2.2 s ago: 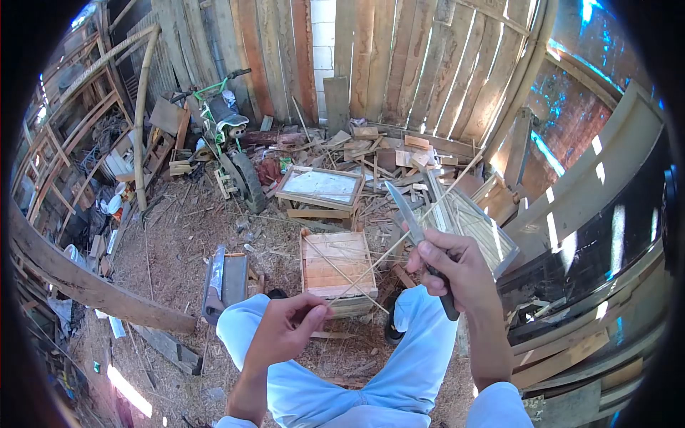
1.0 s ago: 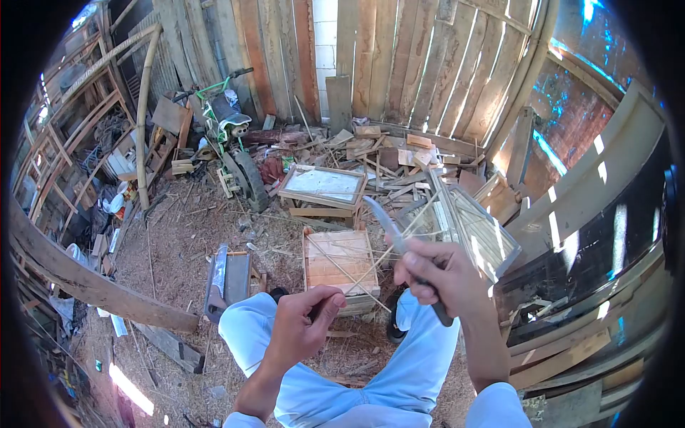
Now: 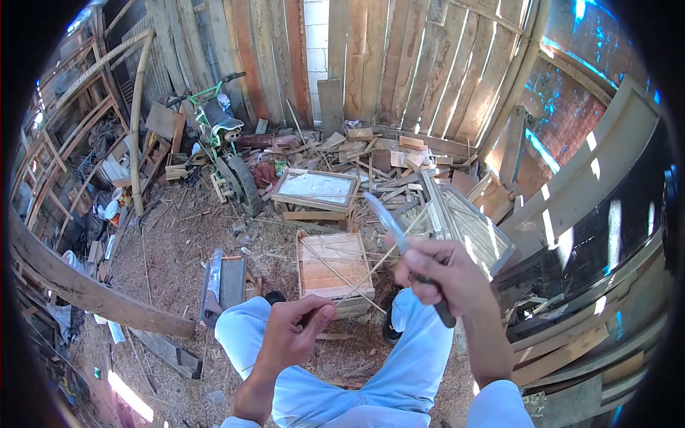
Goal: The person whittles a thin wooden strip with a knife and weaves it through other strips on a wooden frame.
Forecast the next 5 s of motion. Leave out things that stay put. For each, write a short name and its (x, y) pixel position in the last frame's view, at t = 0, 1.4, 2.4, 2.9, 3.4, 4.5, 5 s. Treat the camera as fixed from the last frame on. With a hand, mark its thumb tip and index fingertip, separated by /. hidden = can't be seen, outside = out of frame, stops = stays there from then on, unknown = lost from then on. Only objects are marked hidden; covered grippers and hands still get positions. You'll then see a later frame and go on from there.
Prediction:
knife with dark handle: (408, 254) (382, 266) (398, 262) (439, 218) (375, 294) (386, 308) (390, 307)
long thin wooden strip: (375, 269) (370, 248) (374, 264) (372, 268) (374, 267) (392, 282) (393, 282)
left hand: (332, 307)/(333, 308) (329, 292)/(328, 289) (334, 308)/(334, 302) (323, 314)/(324, 313) (339, 304)/(340, 303) (342, 318)/(343, 313) (352, 322)/(347, 312)
right hand: (418, 246)/(398, 247) (387, 262)/(369, 244) (402, 263)/(384, 263) (440, 213)/(424, 200) (378, 295)/(359, 273) (392, 312)/(370, 288) (399, 304)/(378, 288)

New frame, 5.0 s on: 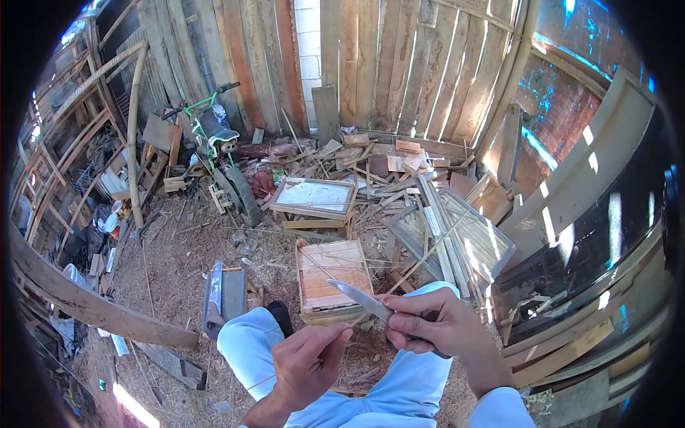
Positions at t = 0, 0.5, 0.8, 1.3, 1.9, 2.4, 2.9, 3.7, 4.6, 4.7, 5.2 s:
knife with dark handle: (387, 317) (396, 298) (399, 291) (440, 241) (386, 291) (363, 313) (380, 284) (426, 240) (359, 306) (362, 304) (444, 224)
long thin wooden strip: (390, 292) (382, 292) (381, 289) (371, 279) (370, 276) (370, 287) (369, 277) stops
left hand: (349, 333)/(344, 324) (341, 332)/(337, 327) (337, 328)/(335, 324) (327, 320)/(324, 317) (335, 319)/(336, 314) (342, 316)/(343, 312) (338, 318)/(337, 314) (332, 322)/(330, 320) (337, 314)/(336, 311) (339, 314)/(336, 311) (326, 325)/(325, 325)
right hand: (396, 315)/(375, 299) (397, 306)/(384, 317) (404, 293)/(382, 286) (441, 233)/(421, 224) (395, 283)/(375, 271) (369, 314)/(351, 301) (383, 284)/(367, 273) (427, 233)/(414, 224) (366, 311)/(347, 299) (368, 308)/(350, 299) (444, 218)/(431, 208)

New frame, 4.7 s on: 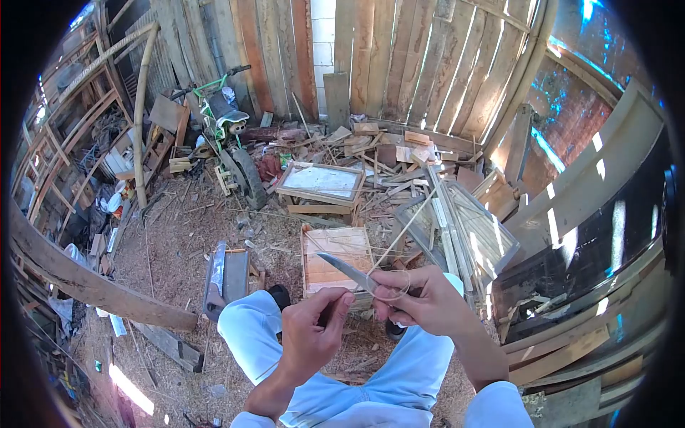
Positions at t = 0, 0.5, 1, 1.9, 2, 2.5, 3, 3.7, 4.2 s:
knife with dark handle: (374, 288) (458, 212) (366, 299) (413, 261) (443, 240) (390, 276) (434, 239) (392, 264) (426, 242)
left hand: (350, 297)/(347, 294) (335, 308)/(334, 308) (345, 301)/(349, 300) (341, 294)/(348, 304) (339, 292)/(347, 303) (345, 300)/(350, 307) (338, 303)/(343, 310) (329, 299)/(326, 295) (330, 304)/(329, 301)
right hand: (380, 292)/(362, 282) (459, 206)/(445, 196) (370, 302)/(350, 289) (415, 261)/(402, 244) (446, 234)/(434, 216) (391, 275)/(377, 275) (440, 231)/(427, 240) (395, 265)/(375, 249) (430, 239)/(411, 239)

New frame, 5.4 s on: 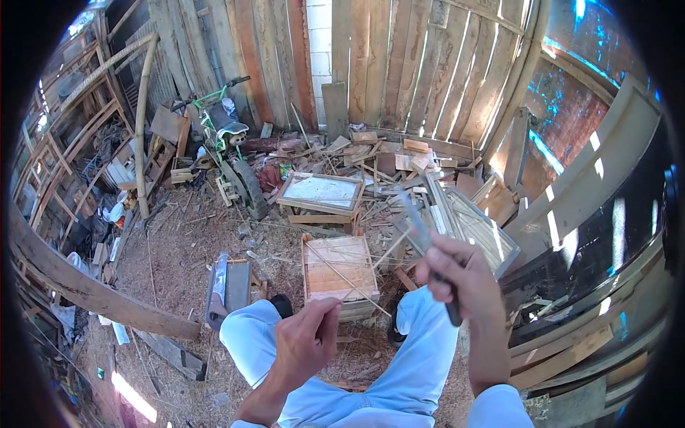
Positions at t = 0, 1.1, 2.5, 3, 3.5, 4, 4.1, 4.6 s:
knife with dark handle: (429, 253) (403, 275) (381, 279) (408, 266) (399, 289) (402, 272) (389, 287) (380, 305)
long thin wooden strip: (375, 265) (378, 276) (376, 268) (378, 284) (383, 285) (380, 276) (380, 271) (384, 283)
left hand: (334, 307)/(336, 302) (343, 312)/(345, 307) (343, 302)/(347, 302) (335, 322)/(337, 316) (341, 321)/(345, 329) (337, 311)/(341, 308) (339, 307)/(342, 303) (341, 314)/(345, 312)
right hand: (431, 248)/(418, 228) (410, 270)/(391, 269) (385, 281)/(370, 270) (411, 263)/(395, 257) (404, 284)/(384, 274) (405, 272)/(386, 257) (391, 286)/(373, 270) (384, 305)/(363, 298)

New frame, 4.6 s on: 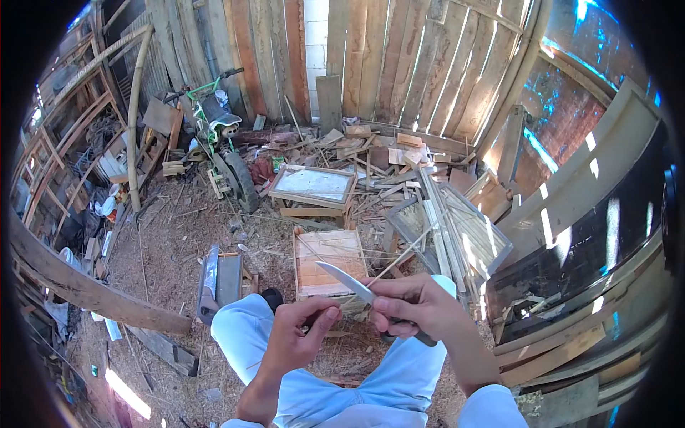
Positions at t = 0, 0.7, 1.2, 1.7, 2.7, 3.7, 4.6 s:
knife with dark handle: (375, 301) (395, 286) (414, 260) (396, 274) (410, 259) (383, 286) (448, 230)
long thin wooden strip: (378, 278) (378, 277) (377, 275) (361, 258) (372, 270) (370, 270) (359, 261)
left hand: (334, 310)/(338, 307) (327, 316)/(330, 315) (329, 312)/(332, 311) (322, 299)/(322, 295) (327, 308)/(326, 305) (333, 310)/(333, 298) (313, 303)/(312, 300)
right hand: (378, 301)/(357, 293) (407, 274)/(391, 275) (419, 255)/(400, 257) (399, 278)/(387, 243) (414, 260)/(395, 245) (393, 279)/(374, 263) (454, 225)/(443, 205)

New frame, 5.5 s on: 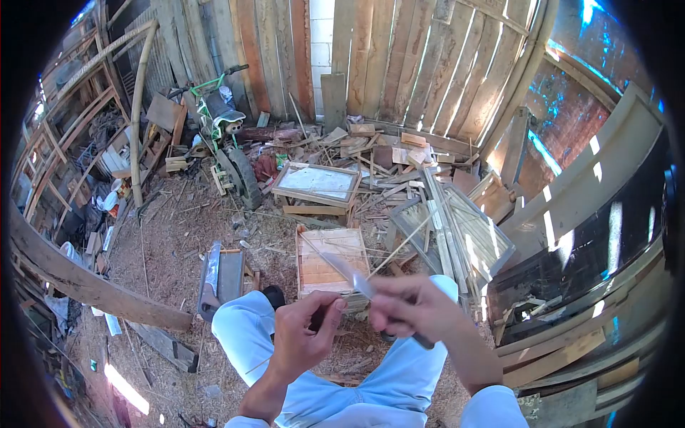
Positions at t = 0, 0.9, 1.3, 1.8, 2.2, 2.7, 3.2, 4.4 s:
knife with dark handle: (374, 295) (402, 270) (381, 293) (391, 281) (385, 290) (463, 219) (373, 258) (423, 220)
long thin wooden strip: (377, 270) (378, 267) (379, 268) (380, 267) (380, 269) (361, 240) (319, 211) (360, 211)
left hand: (342, 302)/(341, 298) (335, 305)/(334, 305) (337, 300)/(341, 305) (337, 301)/(342, 308) (337, 305)/(343, 312) (317, 298)/(321, 301) (334, 224)/(333, 221) (323, 289)/(326, 281)
right hand: (380, 299)/(357, 285) (409, 269)/(388, 251) (384, 292)/(361, 277) (394, 280)/(376, 260) (391, 293)/(367, 279) (467, 212)/(452, 203) (361, 253)/(361, 241) (418, 230)/(419, 194)

